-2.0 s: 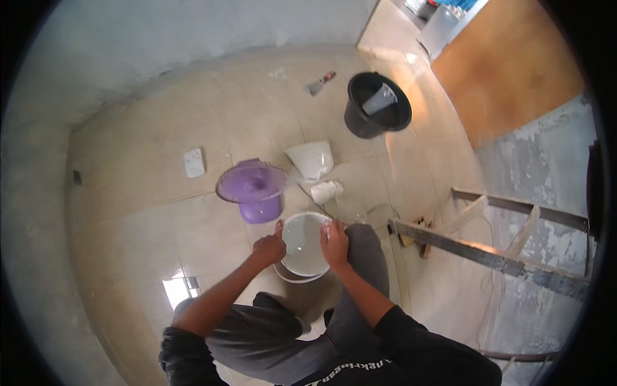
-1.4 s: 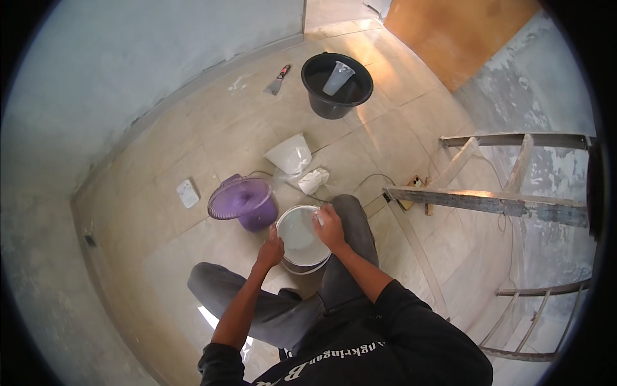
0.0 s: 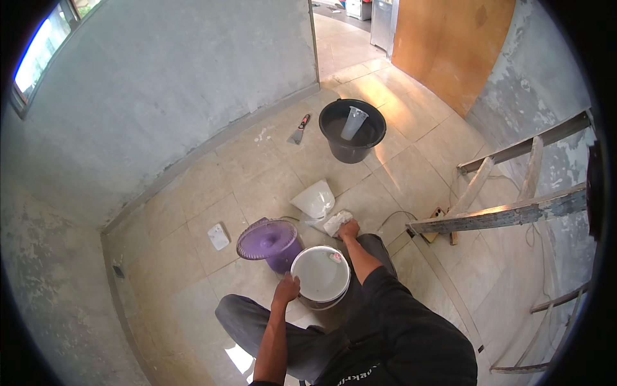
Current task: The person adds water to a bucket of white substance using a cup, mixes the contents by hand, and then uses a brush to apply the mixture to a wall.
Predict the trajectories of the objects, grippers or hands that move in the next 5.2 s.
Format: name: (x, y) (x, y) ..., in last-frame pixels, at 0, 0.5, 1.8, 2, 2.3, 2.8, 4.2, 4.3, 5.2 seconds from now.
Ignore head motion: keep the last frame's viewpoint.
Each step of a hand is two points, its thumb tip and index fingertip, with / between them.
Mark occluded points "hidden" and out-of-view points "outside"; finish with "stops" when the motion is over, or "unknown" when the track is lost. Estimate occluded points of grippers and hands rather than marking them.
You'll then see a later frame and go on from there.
small plastic bag of white paste: (336, 223) (352, 222) (346, 287) (345, 292) (340, 288) (338, 288) stops
left hand: (298, 278)/(291, 276) (300, 269)/(293, 268) (351, 301)/(356, 302) (347, 298)/(348, 300) (345, 294)/(346, 292) (347, 292)/(349, 291) (350, 293)/(340, 290) (350, 294)/(339, 289) (349, 293)/(344, 291)
right hand: (341, 222)/(346, 223) (357, 219)/(360, 219) (342, 271)/(343, 271) (342, 273)/(341, 275) (343, 272)/(333, 279) (338, 275)/(330, 286) (334, 274)/(333, 284) stops

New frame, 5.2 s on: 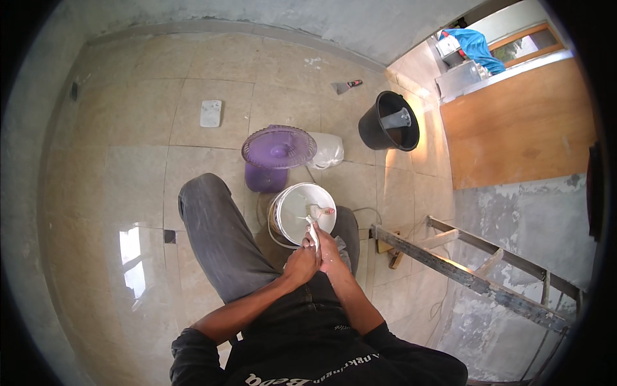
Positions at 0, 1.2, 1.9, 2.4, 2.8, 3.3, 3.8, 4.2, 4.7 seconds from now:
right hand: (316, 223)/(308, 230) (317, 221)/(309, 228) (308, 226)/(299, 231) (307, 226)/(297, 232) (307, 225)/(301, 231) (306, 226)/(301, 231) (300, 220)/(299, 230) stops

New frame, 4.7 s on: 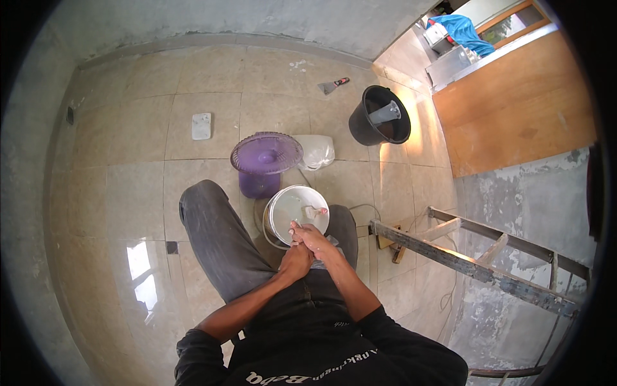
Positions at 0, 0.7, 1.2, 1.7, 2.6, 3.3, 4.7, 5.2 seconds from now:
left hand: (308, 251)/(305, 255) (307, 243)/(305, 248) (305, 239)/(308, 246) (309, 243)/(309, 248) (313, 246)/(310, 249) (313, 241)/(312, 248) (308, 231)/(306, 235) (304, 237)/(309, 246)
right hand: (292, 222)/(294, 235) (298, 218)/(289, 228) (301, 228)/(294, 232) (298, 229)/(295, 235) (293, 229)/(296, 231) (290, 226)/(295, 231) (310, 223)/(290, 232) (307, 226)/(291, 234)

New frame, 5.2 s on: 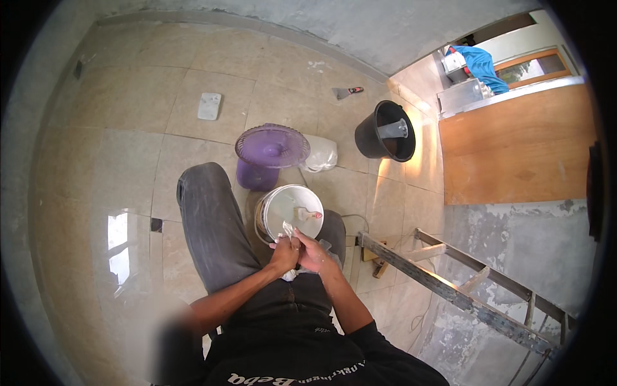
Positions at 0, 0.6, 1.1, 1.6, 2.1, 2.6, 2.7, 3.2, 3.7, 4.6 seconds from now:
white bucket: (290, 211) (290, 211) (290, 211) (290, 211) (290, 211) (290, 211) (290, 211) (290, 211) (289, 212) (338, 187)
small plastic bag of white paste: (289, 234) (291, 231) (292, 235) (290, 232) (296, 228) (309, 231) (312, 233) (343, 239) (357, 193) (375, 189)
left hand: (294, 237)/(297, 248) (299, 240)/(298, 247) (300, 243)/(298, 249) (300, 241)/(300, 248) (299, 238)/(301, 244) (308, 251)/(308, 250) (311, 252)/(311, 247) (315, 250)/(309, 226) (267, 221)/(258, 200) (321, 190)/(318, 175)
right hand: (300, 227)/(282, 233) (288, 225)/(286, 229) (283, 222)/(285, 223) (287, 211)/(282, 223) (293, 228)/(288, 233) (307, 235)/(308, 232) (311, 237)/(312, 233) (356, 238)/(356, 234) (359, 191)/(359, 188) (366, 184)/(366, 185)

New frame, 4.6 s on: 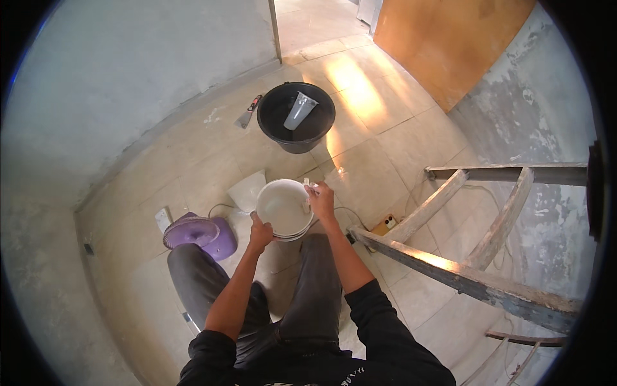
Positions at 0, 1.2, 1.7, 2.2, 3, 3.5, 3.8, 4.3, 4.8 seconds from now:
small plastic bag of white paste: (311, 187) (332, 197) (325, 200) (318, 201) (321, 204) (321, 204) (321, 204) (315, 179) (322, 146)
left hand: (269, 224)/(261, 212) (266, 204)/(258, 198) (264, 205)/(255, 197) (252, 208)/(248, 200) (257, 211)/(250, 200) (262, 212)/(252, 201) (258, 209)/(253, 199) stops
right hand: (306, 186)/(310, 186) (322, 211)/(324, 209) (321, 213)/(322, 212) (320, 216)/(322, 216) (326, 181)/(330, 179) (336, 180)/(347, 188) (332, 217)/(341, 222) (325, 172)/(328, 171) (349, 146)/(354, 144)

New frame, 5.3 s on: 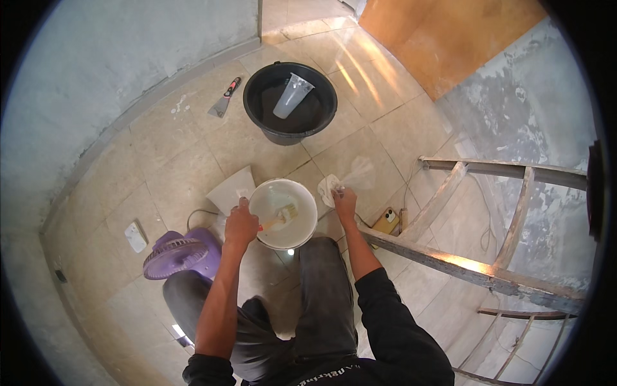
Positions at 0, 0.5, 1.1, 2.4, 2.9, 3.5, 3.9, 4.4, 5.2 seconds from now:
small plastic bag of white paste: (331, 188) (329, 189) (355, 220) stops
clear plastic cup: (293, 96) (293, 96) (289, 97) (289, 114) (288, 183) (266, 178) (274, 177) (278, 177) (280, 179)
left hand: (252, 217)/(245, 204) (254, 215)/(245, 204) (260, 214)/(251, 199) (265, 184)/(253, 177) (266, 160)/(299, 166) (252, 159)/(269, 159) (261, 159)/(275, 158) (272, 164)/(277, 163) (273, 162)/(286, 164)
right hand: (334, 191)/(338, 191) (334, 192)/(338, 189) (304, 77)/(307, 80) (307, 110)/(309, 118) (312, 177)/(312, 184) (298, 202)/(296, 207) (283, 204)/(290, 211) stops

